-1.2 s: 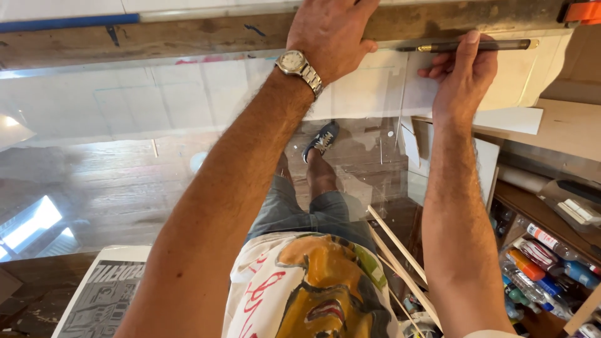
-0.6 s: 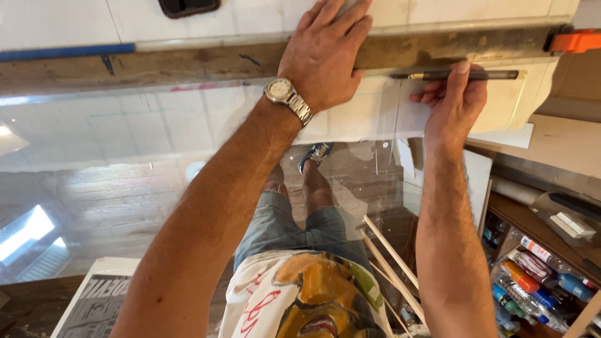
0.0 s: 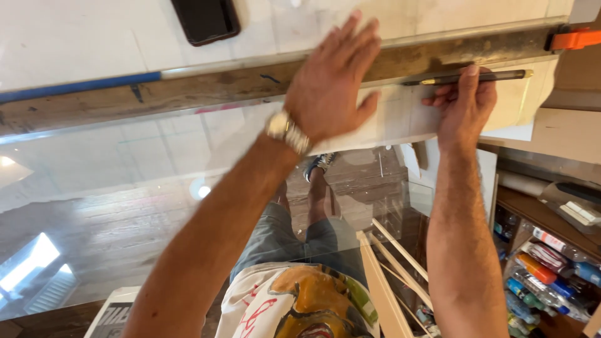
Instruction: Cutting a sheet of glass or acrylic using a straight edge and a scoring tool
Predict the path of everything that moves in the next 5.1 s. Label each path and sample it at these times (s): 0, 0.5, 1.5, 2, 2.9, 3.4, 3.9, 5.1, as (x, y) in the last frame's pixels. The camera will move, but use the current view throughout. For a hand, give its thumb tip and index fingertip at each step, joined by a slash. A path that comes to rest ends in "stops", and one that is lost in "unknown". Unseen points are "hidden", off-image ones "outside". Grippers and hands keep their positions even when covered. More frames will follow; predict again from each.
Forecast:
dark pen-shaped glass cutter with brass ends: (468, 78) (271, 134) outside outside outside outside outside outside
left hand: (377, 98)/(378, 44) (229, 289)/(233, 282) outside unknown
right hand: (474, 66)/(459, 74) (454, 120)/(454, 127) outside outside outside outside outside outside

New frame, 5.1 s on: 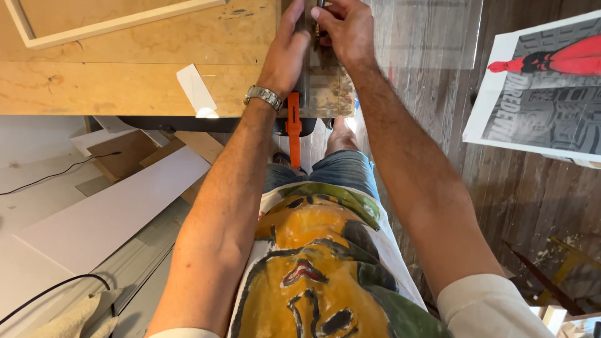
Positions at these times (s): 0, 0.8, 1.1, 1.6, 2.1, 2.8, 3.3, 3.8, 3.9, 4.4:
dark pen-shaped glass cutter with brass ends: (319, 13) (311, 12) (313, 6) outside (336, 58) outside (318, 11) outside outside (430, 109)
left hand: (309, 37)/outside (302, 27)/outside (303, 26)/(303, 0) outside (298, 13)/outside (298, 4)/outside (294, 6)/outside (287, 9)/outside (287, 11)/outside outside
right hand: (313, 11)/(315, 6) (302, 16)/(304, 1) (304, 19)/outside outside (319, 63)/(323, 51) outside (310, 6)/(313, 2) outside outside (423, 116)/(430, 115)

